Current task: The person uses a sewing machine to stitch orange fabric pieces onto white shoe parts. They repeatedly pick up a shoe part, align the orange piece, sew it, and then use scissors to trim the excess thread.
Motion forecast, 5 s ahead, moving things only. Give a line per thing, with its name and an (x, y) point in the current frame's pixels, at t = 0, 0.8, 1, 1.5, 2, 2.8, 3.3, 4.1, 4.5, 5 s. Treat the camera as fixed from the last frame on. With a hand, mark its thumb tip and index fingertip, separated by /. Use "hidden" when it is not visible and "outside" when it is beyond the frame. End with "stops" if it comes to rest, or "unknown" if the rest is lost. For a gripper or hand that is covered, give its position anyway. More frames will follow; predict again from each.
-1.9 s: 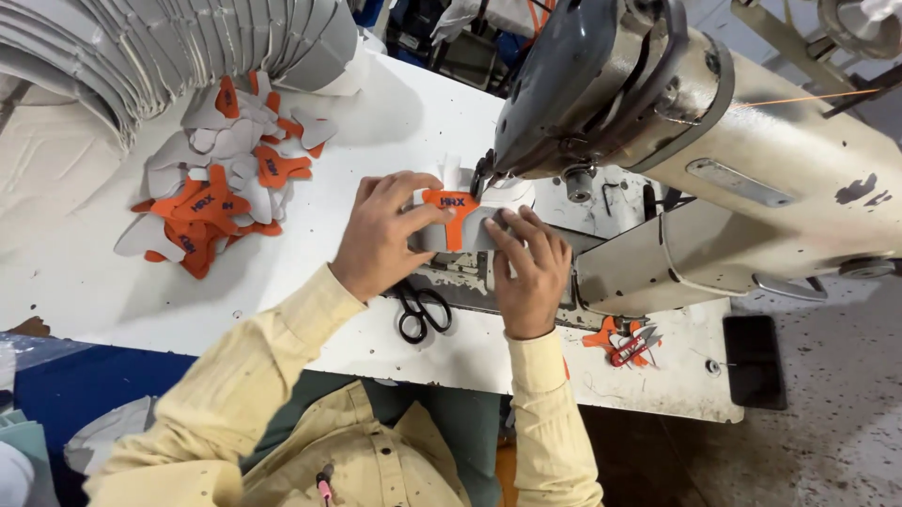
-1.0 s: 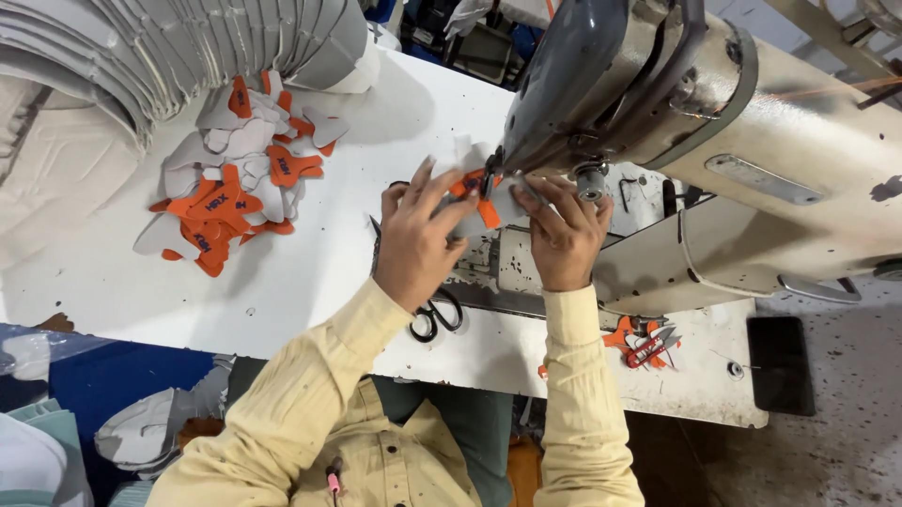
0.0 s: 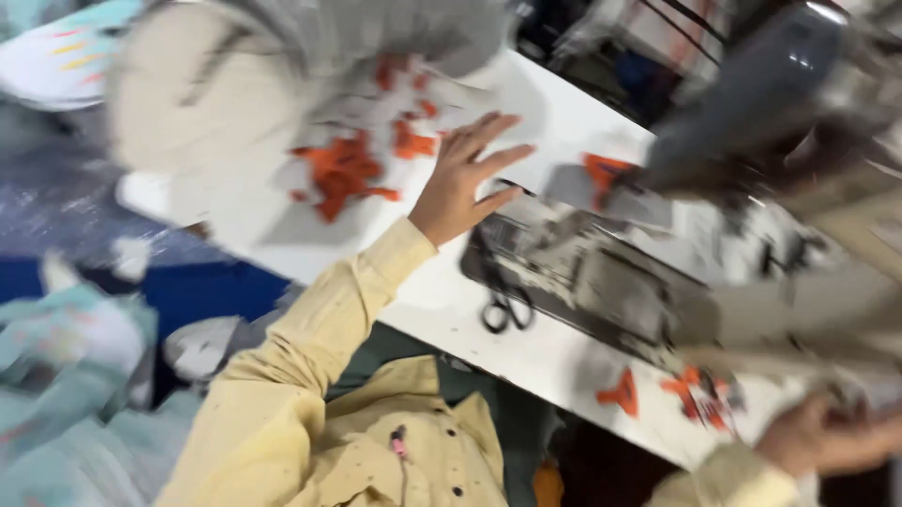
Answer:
white and grey shoe upper: (197, 106) (461, 266) (520, 285) (513, 263) (532, 255) (528, 255) (529, 257) (525, 262) (535, 255) (534, 248)
orange HRX fabric piece: hidden hidden hidden hidden hidden hidden hidden (397, 164) (503, 311) (547, 301)
left hand: (507, 192)/(519, 156) (378, 199)/(367, 199) (455, 213)/(447, 210) (541, 303)/(539, 261) (546, 323)/(544, 271) (536, 306)/(526, 304) (524, 287)/(500, 277) (386, 168)/(381, 160) (502, 295)/(509, 278) (545, 293)/(541, 282)
right hand: (816, 393)/(887, 397) (565, 355)/(557, 323) (596, 355)/(596, 335) (556, 339)/(566, 309) (571, 322)/(567, 304) (571, 322)/(563, 299) (553, 314)/(559, 301) (565, 310)/(568, 297) stops

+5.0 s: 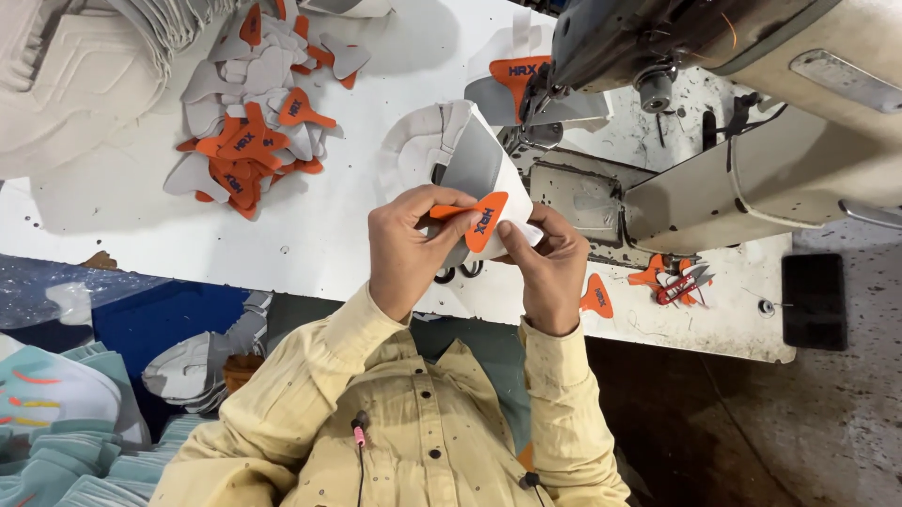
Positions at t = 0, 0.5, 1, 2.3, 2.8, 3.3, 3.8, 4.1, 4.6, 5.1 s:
white and grey shoe upper: (462, 169) (445, 167) (427, 169) (537, 124) (552, 98) (559, 89) (541, 85) (532, 80) (520, 81) (498, 88)
orange HRX fabric piece: (479, 220) (469, 220) (448, 222) (517, 140) (528, 116) (531, 103) (525, 78) (518, 69) (511, 59) (501, 63)
left hand: (475, 212)/(467, 201) (472, 214)/(464, 204) (453, 227)/(426, 191) (507, 173)/(500, 112) (509, 148)/(501, 89) (497, 134)/(502, 75) (502, 90)/(538, 50) (505, 83)/(558, 56) (508, 80)/(549, 47) (486, 94)/(486, 55)
right hand: (504, 225)/(507, 211) (498, 224)/(498, 212) (478, 231)/(493, 203) (562, 211)/(525, 150) (579, 180)/(534, 122) (570, 179)/(550, 143) (543, 177)/(534, 127) (513, 172)/(524, 114) (521, 157)/(527, 106) (574, 142)/(545, 100)

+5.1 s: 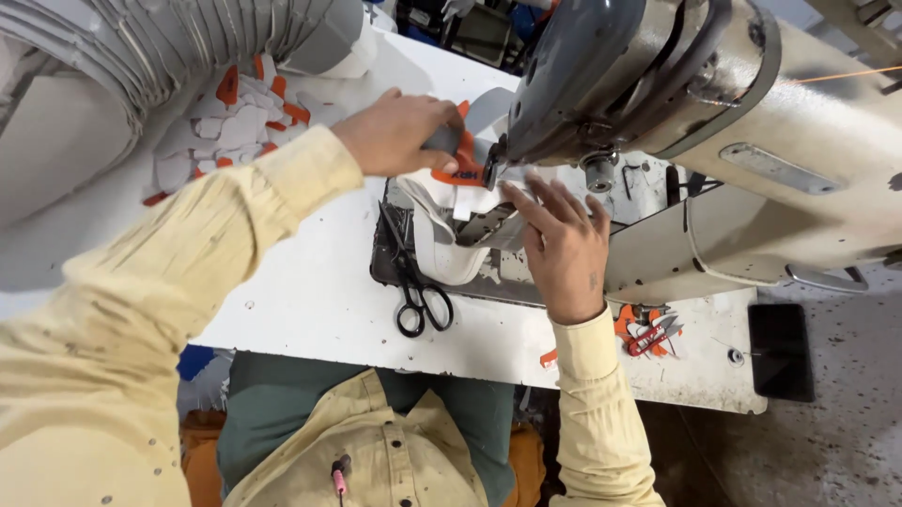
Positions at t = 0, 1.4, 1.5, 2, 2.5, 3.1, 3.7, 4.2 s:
white and grey shoe upper: (486, 113) (405, 155) (407, 154) (407, 165) (389, 160) (326, 157) (373, 229) (374, 240)
white and grey shoe upper: (454, 204) (475, 214) (477, 214) (456, 275) stops
orange HRX fabric piece: (461, 166) (472, 199) (474, 194) (466, 213) stops
black scissors: (416, 290) (416, 290) (416, 290) (416, 290) (406, 334) (385, 313) (301, 318) (301, 318)
left hand: (455, 170)/(455, 133) (476, 216)/(433, 192) (479, 210)/(437, 188) (385, 230)/(344, 205) (370, 201)/(349, 190) (321, 288)/(326, 286) (328, 345)/(325, 343) (327, 356)/(320, 364)
right hand: (538, 221)/(509, 183) (519, 154)/(517, 137) (512, 152)/(511, 134) (444, 317)/(451, 292) (410, 346)/(413, 331) (394, 317)/(407, 301) (426, 330)/(441, 276) (435, 323)/(443, 275)

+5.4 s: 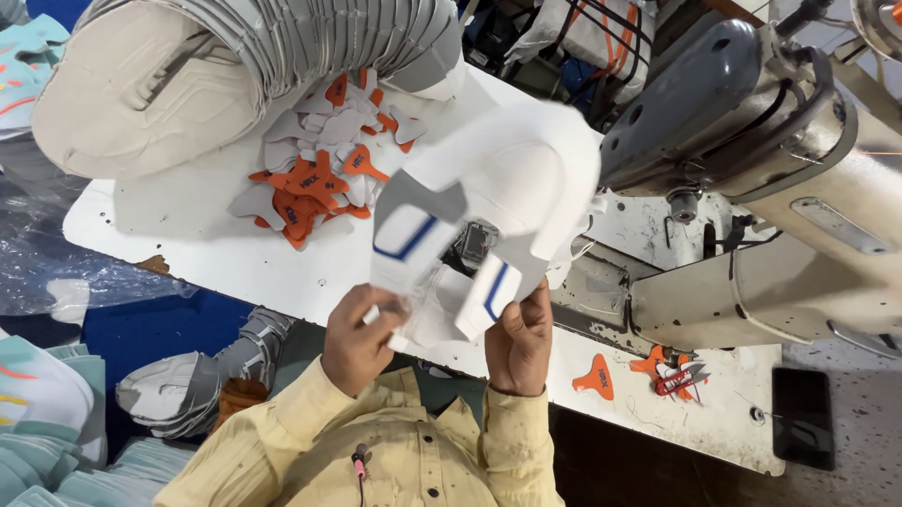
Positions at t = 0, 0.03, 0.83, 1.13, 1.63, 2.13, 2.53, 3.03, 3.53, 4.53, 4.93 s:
white and grey shoe upper: (479, 225) (472, 226) (462, 229) (463, 227) (467, 225) (468, 226) (498, 245) (504, 243) (486, 244) (468, 259) (474, 274)
left hand: (391, 328)/(399, 315) (394, 324)/(398, 312) (404, 305)/(392, 297) (395, 312)/(387, 303) (394, 314)/(385, 305) (395, 316)/(385, 308) (381, 322)/(390, 302) (328, 281)/(365, 259) (427, 297)/(426, 296) (342, 262)/(358, 263) (398, 307)/(373, 228)
right hand: (512, 305)/(519, 266) (509, 306)/(518, 265) (494, 308)/(512, 255) (497, 312)/(512, 261) (498, 315)/(517, 266) (500, 314)/(517, 273) (505, 319)/(504, 287) (502, 304)/(501, 285) (476, 308)/(474, 290) (496, 314)/(488, 297) (511, 338)/(501, 341)

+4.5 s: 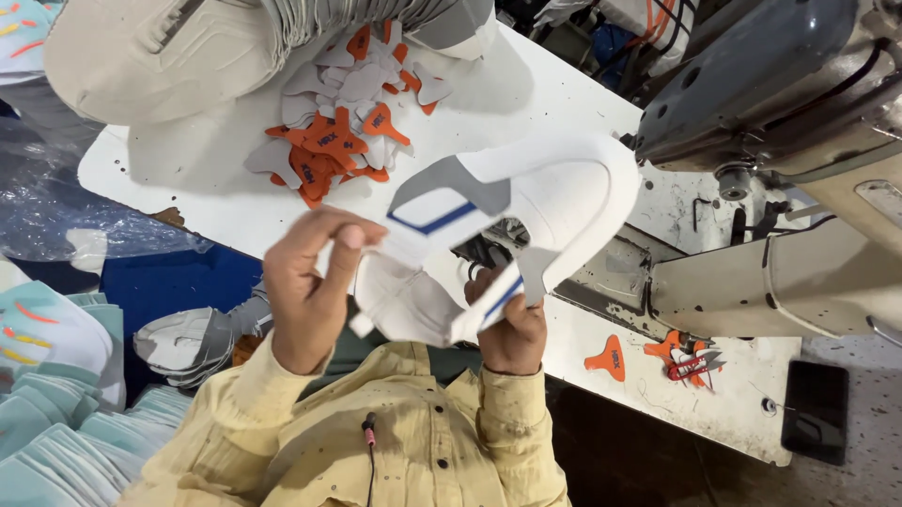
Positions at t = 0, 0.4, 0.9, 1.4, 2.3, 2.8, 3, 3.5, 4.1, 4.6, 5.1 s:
white and grey shoe upper: (493, 237) (499, 253) (498, 255) (492, 256) (487, 223) (393, 259) (419, 292) (406, 247) outside hidden hidden
white and grey shoe upper: (593, 223) (593, 223) (593, 223) (593, 223) (593, 223) (593, 223) (593, 223) (593, 223) (588, 194) (595, 179) (591, 189)
orange HRX fabric piece: (588, 169) (588, 169) (588, 169) (588, 169) (588, 169) (588, 169) (588, 169) (588, 169) (579, 171) (583, 159) (584, 143)
left hand: (362, 232)/(378, 233) (419, 283)/(397, 197) (436, 311)/(416, 231) (433, 306)/(421, 242) (436, 329)/(425, 323) (379, 254)/(383, 234) (397, 274)/(410, 248) (415, 226)/(415, 224) (562, 176)/(552, 185) (585, 168)/(589, 161) (593, 154)/(588, 155)
right hand: (517, 296)/(510, 277) (530, 321)/(520, 323) (532, 307)/(521, 306) (536, 302)/(521, 288) (484, 285)/(484, 247) (476, 320)/(465, 316) (471, 294)/(470, 281) (503, 290)/(488, 280) (601, 257)/(629, 228) (585, 241)/(596, 209) (618, 235)/(621, 190)

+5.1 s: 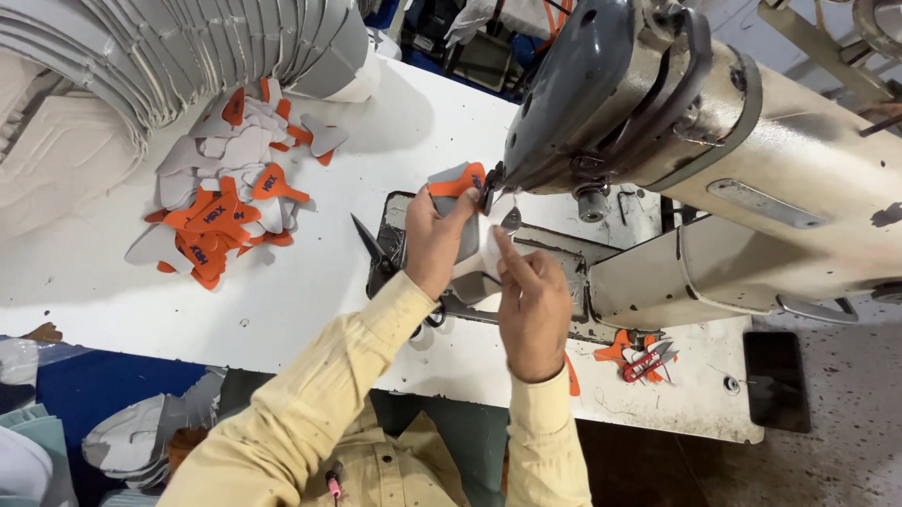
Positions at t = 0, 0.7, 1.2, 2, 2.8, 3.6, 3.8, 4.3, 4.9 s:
white and grey shoe upper: (469, 232) (461, 243) (472, 239) (472, 225) (478, 187) (460, 211) stops
orange HRX fabric piece: (462, 183) (446, 205) (455, 229) (470, 218) (474, 180) (468, 192) stops
white and grey shoe upper: (63, 162) (63, 162) (63, 162) (63, 162) (63, 162) (79, 169) (90, 239) (440, 283) (432, 274)
left hand: (473, 192)/(472, 191) (427, 219)/(423, 210) (431, 271)/(443, 238) (465, 270)/(472, 230) (447, 221)/(462, 203) outside outside (375, 313)/(338, 274) (436, 347)/(418, 296)
right hand: (510, 270)/(499, 228) (506, 270)/(506, 231) (512, 259)/(498, 232) (528, 224)/(511, 208) (744, 304)/(776, 279) (518, 350)/(510, 335) (461, 356)/(447, 343) (497, 340)/(508, 318) (460, 350)/(475, 330)

